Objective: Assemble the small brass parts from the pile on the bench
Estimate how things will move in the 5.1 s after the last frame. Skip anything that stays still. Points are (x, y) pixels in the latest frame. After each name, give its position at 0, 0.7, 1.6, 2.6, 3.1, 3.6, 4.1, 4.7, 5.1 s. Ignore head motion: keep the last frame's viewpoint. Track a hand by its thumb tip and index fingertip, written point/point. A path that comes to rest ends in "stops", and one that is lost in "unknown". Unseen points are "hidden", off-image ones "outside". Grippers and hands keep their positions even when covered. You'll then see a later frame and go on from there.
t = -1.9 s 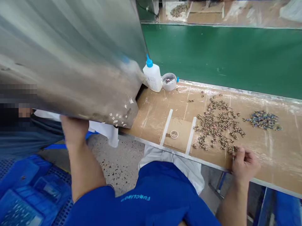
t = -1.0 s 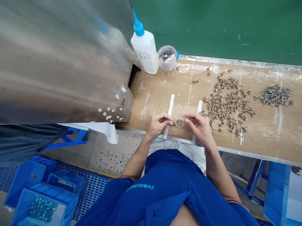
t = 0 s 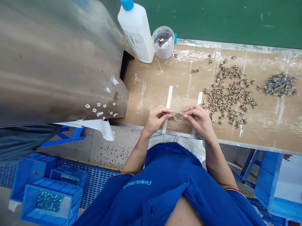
wooden toothpick: (179, 114) (176, 113) (173, 114) (177, 115) (176, 114) (173, 114) (172, 115) (177, 115) hidden
right hand: (182, 115)/(181, 118) (178, 110)/(177, 112) (174, 112)/(172, 117) (180, 114)/(178, 117) (180, 112)/(178, 115) (175, 112)/(173, 116) (174, 113)/(173, 116) (180, 114)/(178, 116) (194, 90)/(191, 89)

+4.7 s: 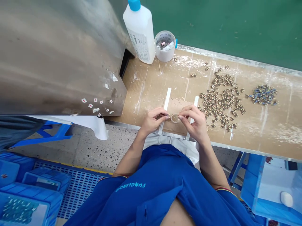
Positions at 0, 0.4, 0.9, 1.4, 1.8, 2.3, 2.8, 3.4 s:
small brass part: (192, 76) (192, 76) (193, 73) (195, 70) (186, 79) (185, 83) (183, 87) (184, 87)
small blue-grey part: (169, 117) (169, 115) (171, 95) (182, 82) (183, 82) (183, 84) (181, 88) (182, 88)
left hand: (171, 117)/(169, 118) (171, 116)/(168, 116) (172, 97)/(170, 97) (184, 83)/(182, 85) (182, 83)/(184, 84) (182, 85)/(182, 87) (179, 89)/(180, 92) (180, 89)/(180, 93)
right hand: (178, 115)/(176, 118) (191, 94)/(188, 92) (190, 77)/(189, 79) (193, 72)/(191, 71) (185, 76)/(187, 79) (183, 82)/(185, 84) (180, 87)/(184, 90) (181, 86)/(185, 89)

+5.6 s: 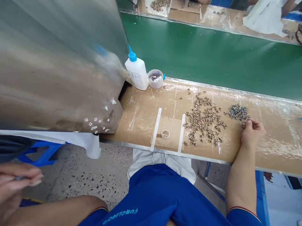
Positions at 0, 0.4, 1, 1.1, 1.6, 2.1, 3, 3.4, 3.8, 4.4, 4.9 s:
wooden toothpick: hidden hidden hidden hidden hidden (178, 117) (178, 115) (177, 115) (171, 126) hidden hidden
small brass part: (181, 97) (181, 97) (181, 97) (181, 97) (181, 97) (181, 97) (181, 97) (181, 97) (181, 97) (181, 97) (178, 103)
small blue-grey part: hidden (160, 119) (174, 114) (174, 114) (175, 116) (175, 117) (175, 117) (175, 116) (174, 116) (174, 114) (172, 112)
right hand: (246, 121)/(247, 121) (250, 115)/(249, 122) (167, 133)/(166, 131) (166, 131)/(166, 132) (165, 133)/(164, 136) (182, 114)/(181, 115) (180, 113)/(180, 114) (179, 114)/(178, 116) (174, 124)/(174, 126) (183, 99)/(182, 99) (184, 102)/(183, 101)

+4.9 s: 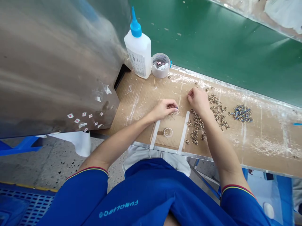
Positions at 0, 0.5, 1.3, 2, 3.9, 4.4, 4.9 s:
small brass part: (184, 100) (181, 108) (178, 113) (181, 108) hidden hidden hidden
left hand: (178, 111)/(177, 111) (178, 111)/(177, 112) (176, 114)/(173, 116) (179, 110)/(177, 113) unknown
right hand: (190, 97)/(188, 96) (179, 109)/(181, 108) (176, 114)/(180, 116) (179, 109)/(181, 110) (239, 100)/(238, 103) (227, 101)/(227, 103) (223, 100)/(221, 104)

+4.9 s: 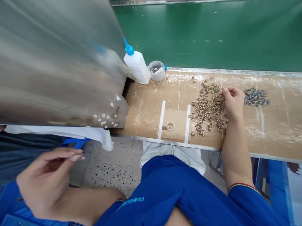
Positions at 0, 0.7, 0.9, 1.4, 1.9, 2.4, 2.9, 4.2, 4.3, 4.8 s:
wooden toothpick: hidden (172, 108) hidden hidden hidden hidden hidden (181, 102) stops
small blue-grey part: (82, 155) (168, 96) (177, 98) (172, 100) (175, 103) (176, 103) (177, 102) (178, 105) stops
left hand: (82, 148)/(76, 150) (172, 98)/(167, 96) (178, 100)/(177, 99) (175, 102)/(172, 101) (177, 105)/(175, 104) (175, 104)/(175, 104) (175, 104)/(175, 104) (177, 107)/(176, 107) stops
right hand: (222, 85)/(222, 91) (173, 107)/(174, 109) (173, 107)/(174, 109) (170, 119)/(171, 120) (168, 123)/(168, 123) (169, 123)/(168, 123) (168, 122)/(167, 125) (184, 98)/(185, 101) (183, 99)/(185, 102) (181, 100)/(183, 103)

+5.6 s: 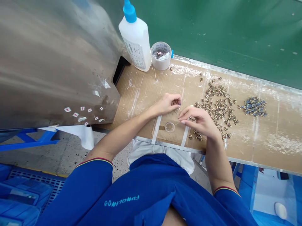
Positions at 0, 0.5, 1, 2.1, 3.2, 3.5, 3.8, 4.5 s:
small brass part: hidden (196, 104) (195, 104) (186, 100) (182, 105) (181, 105) (181, 102) (185, 102)
left hand: (179, 107)/(178, 107) (179, 106)/(178, 106) (180, 106)/(179, 106) (181, 104)/(179, 106) (180, 106)/(176, 109) (180, 106)/(178, 108) (183, 102)/(180, 106) (182, 103)/(180, 106)
right hand: (180, 121)/(180, 122) (197, 105)/(194, 107) (196, 106)/(192, 104) (185, 101)/(184, 100) (181, 106)/(180, 107) (181, 105)/(181, 106) (180, 100)/(182, 103) (182, 102)/(183, 104)

